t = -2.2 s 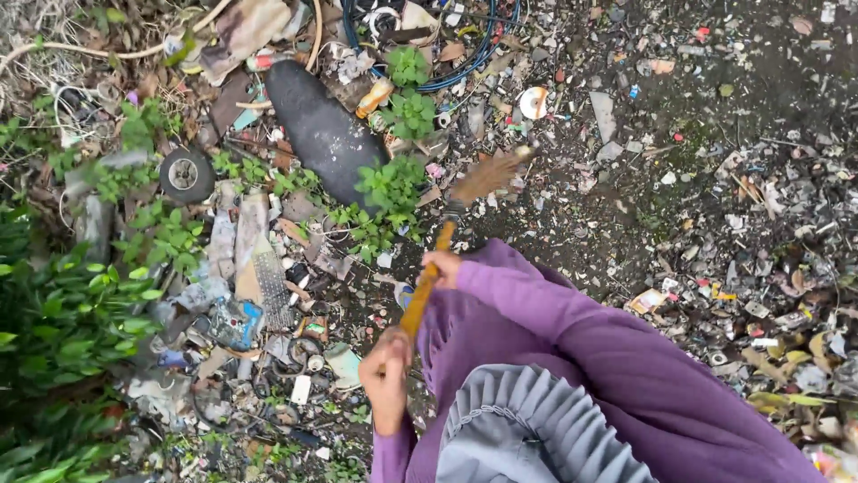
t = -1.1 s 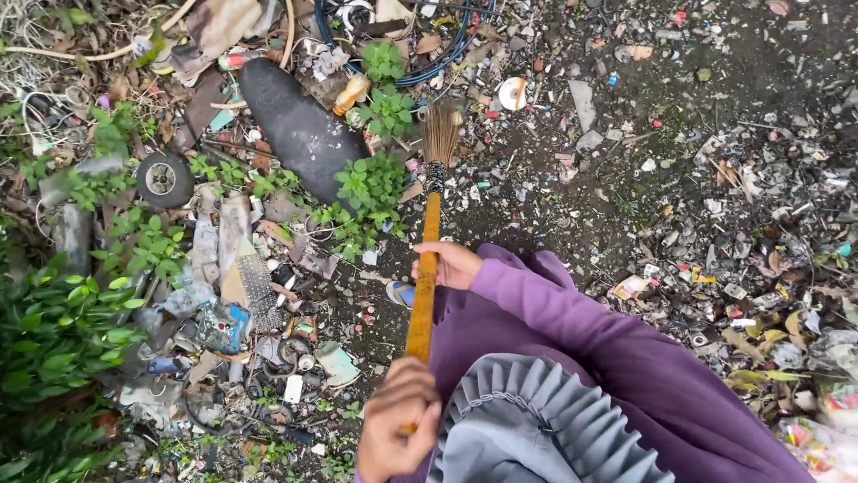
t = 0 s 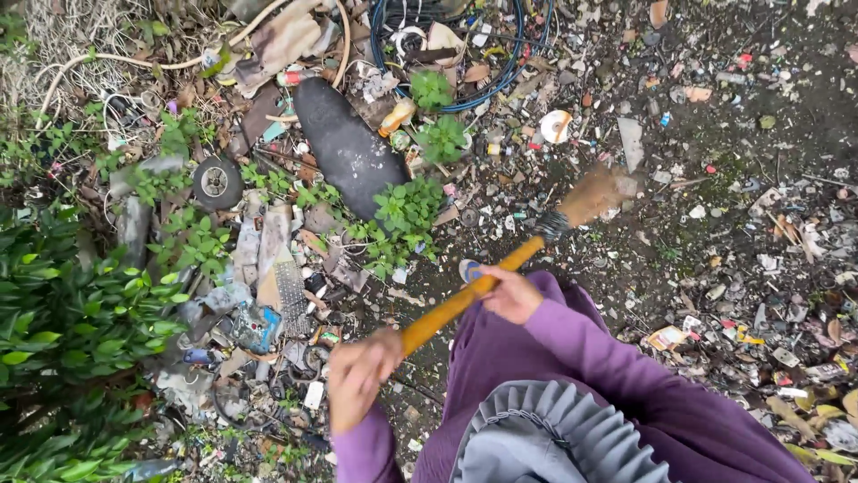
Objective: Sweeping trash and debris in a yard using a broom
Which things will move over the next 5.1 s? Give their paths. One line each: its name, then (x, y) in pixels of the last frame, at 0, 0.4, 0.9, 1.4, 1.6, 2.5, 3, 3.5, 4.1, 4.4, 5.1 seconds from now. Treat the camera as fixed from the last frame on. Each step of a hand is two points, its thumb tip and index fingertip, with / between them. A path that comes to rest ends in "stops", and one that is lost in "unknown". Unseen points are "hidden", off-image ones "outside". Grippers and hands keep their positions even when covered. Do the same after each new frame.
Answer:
stick broom with yellow handle: (512, 262) (436, 189) (516, 162) (465, 132) (502, 145) (579, 30) (527, 75) (574, 70) (461, 119) (542, 106) (430, 177)
left hand: (376, 347)/(378, 383) (366, 266)/(369, 298) (404, 210)/(406, 242) (464, 258)/(481, 278) (470, 345)/(480, 352) (600, 141)/(577, 166) (515, 139)/(546, 171) (541, 153)/(574, 189) (550, 240)/(565, 278) (479, 212)/(517, 246) (491, 297)/(527, 329)
right hand: (476, 266)/(479, 267) (416, 206)/(418, 204) (493, 177)/(501, 178) (449, 177)/(453, 178) (481, 172)/(484, 186) (545, 86)/(546, 102) (500, 123)/(504, 125) (542, 121)/(548, 125) (450, 177)/(453, 181) (516, 145)/(524, 151) (415, 221)/(418, 234)

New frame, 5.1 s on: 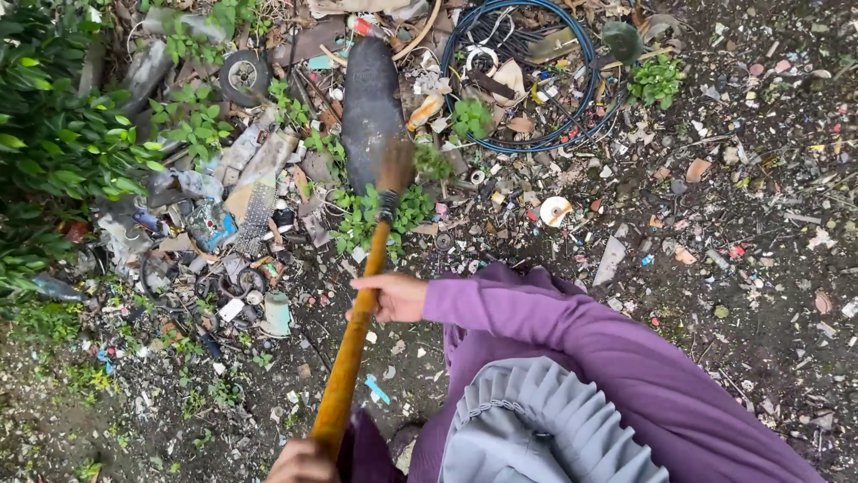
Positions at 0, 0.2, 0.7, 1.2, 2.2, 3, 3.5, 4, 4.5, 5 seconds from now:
stick broom with yellow handle: (371, 268) (483, 281) (512, 201) (679, 246) (594, 54) (683, 48) (832, 66) outside outside outside
left hand: (323, 432)/(343, 460) (360, 448)/(360, 457) (462, 317)/(472, 353) (556, 229)/(561, 271) (428, 13)/(427, 77) (583, 122)/(556, 123) (849, 32)/(846, 65) outside outside outside
right hand: (349, 283)/(353, 286) (451, 286)/(455, 294) (480, 209)/(479, 206) (619, 238)/(622, 245) (537, 70)/(527, 86) (663, 41)/(645, 60) (719, 114)/(722, 115) outside (818, 10)/(813, 16) outside

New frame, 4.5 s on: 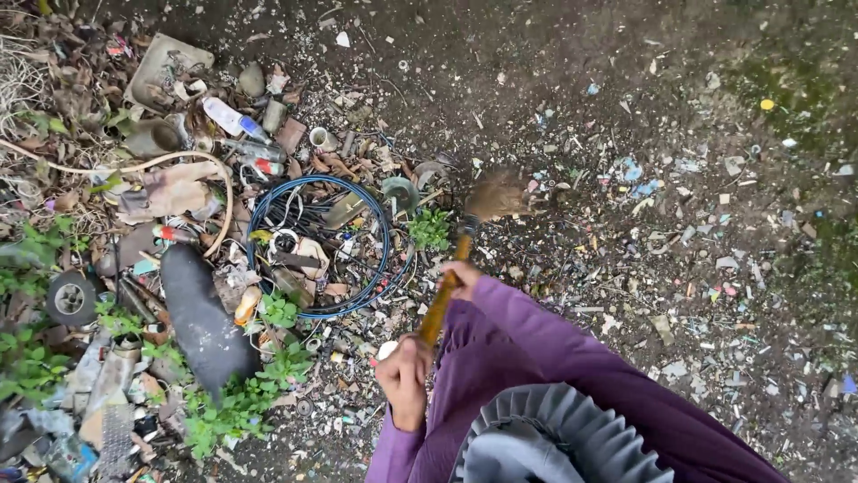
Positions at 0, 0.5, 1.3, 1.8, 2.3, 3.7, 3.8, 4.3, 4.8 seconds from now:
stick broom with yellow handle: (460, 255) (490, 235) (409, 185) (507, 171) (617, 61) outside outside (542, 36) outside
left hand: (411, 349)/(422, 379) (356, 275)/(365, 321) (374, 293)/(387, 334) (454, 217)/(457, 254) (535, 80)/(563, 85) outside/(616, 23) outside/(613, 6) outside/(654, 36) outside
right hand: (441, 275)/(445, 274) (474, 250)/(472, 242) (394, 200)/(399, 205) (483, 188)/(487, 193) (565, 101)/(561, 112) (479, 61)/(476, 77) (489, 64)/(486, 77) (516, 106)/(521, 106) (626, 14)/(632, 23)

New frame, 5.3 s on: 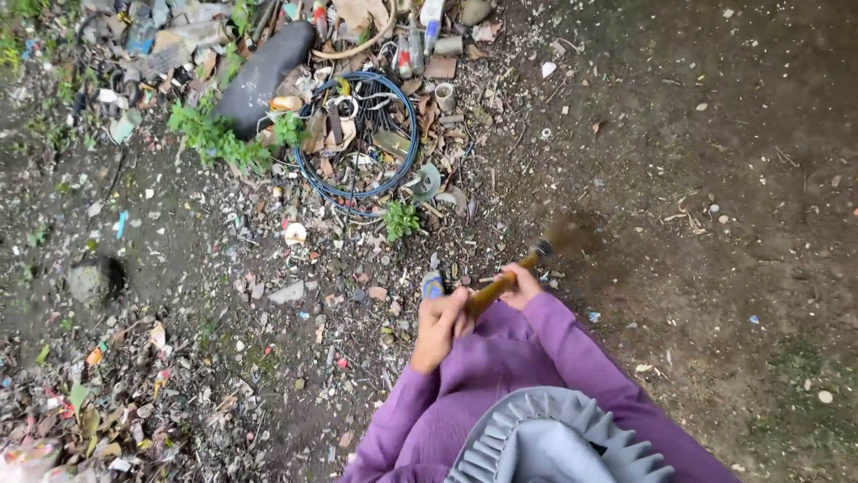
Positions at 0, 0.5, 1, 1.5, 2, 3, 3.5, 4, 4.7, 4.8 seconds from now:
stick broom with yellow handle: (520, 268) (435, 278) (310, 177) (325, 161) (319, 164) (416, 198) (457, 261) (344, 193) (319, 277) (293, 271)
left hand: (466, 289)/(460, 337) (317, 261)/(324, 301) (188, 222)/(194, 262) (224, 171)/(234, 208) (173, 194)/(181, 237) (308, 226)/(299, 263) (380, 236)/(358, 268) (266, 237)/(260, 274) (240, 319)/(258, 352) (201, 335)/(225, 368)
right hand: (499, 265)/(503, 269) (428, 278)/(433, 280) (321, 195)/(327, 198) (328, 181)/(337, 186) (333, 180)/(344, 188) (418, 210)/(423, 216) (453, 269)/(459, 277) (378, 203)/(384, 209) (358, 281)/(363, 279) (339, 279)/(345, 276)

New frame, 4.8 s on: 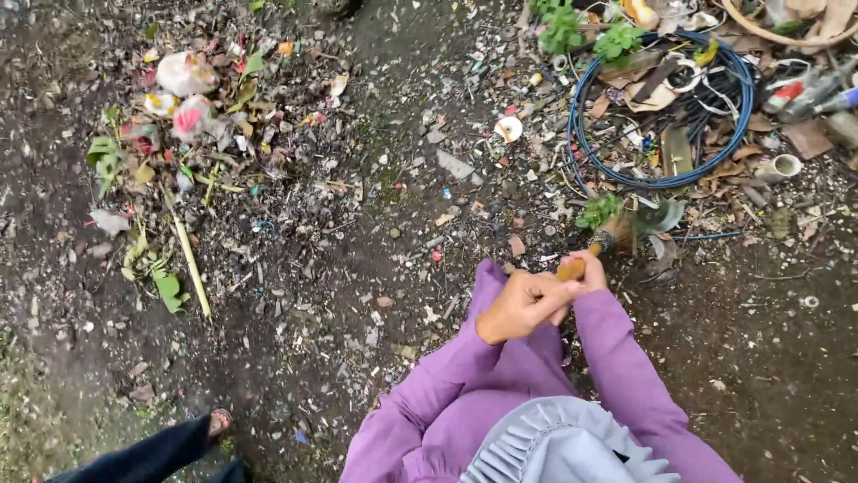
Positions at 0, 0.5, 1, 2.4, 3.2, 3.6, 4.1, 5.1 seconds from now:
stick broom with yellow handle: (597, 248) (368, 153) (311, 121) outside outside outside outside outside
left hand: (575, 288)/(553, 327) (319, 241)/(324, 250) (323, 109)/(322, 124) outside outside outside outside outside
right hand: (567, 255)/(571, 257) (382, 186)/(387, 194) (332, 165)/(334, 165) outside outside outside outside outside

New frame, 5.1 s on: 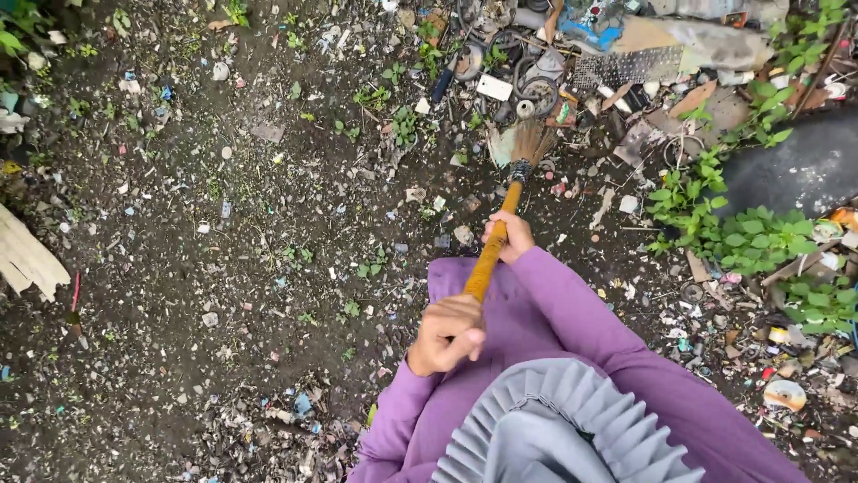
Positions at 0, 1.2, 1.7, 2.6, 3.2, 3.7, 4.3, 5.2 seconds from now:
stick broom with yellow handle: (507, 211) (403, 152) (286, 188) (270, 61) (354, 40) (323, 95) (368, 54) (358, 114)
left hand: (481, 330)/(471, 358) (203, 262)/(232, 287) (246, 288)/(248, 286) (210, 74)/(220, 115) (284, 22)/(282, 67) (348, 157)/(338, 181) (330, 39)/(328, 79) (330, 114)/(329, 143)
right hand: (487, 216)/(496, 216) (413, 157)/(418, 160) (300, 195)/(306, 197) (290, 77)/(303, 75) (371, 52)/(374, 63) (332, 110)/(340, 114) (388, 80)/(374, 72) (368, 143)/(366, 134)

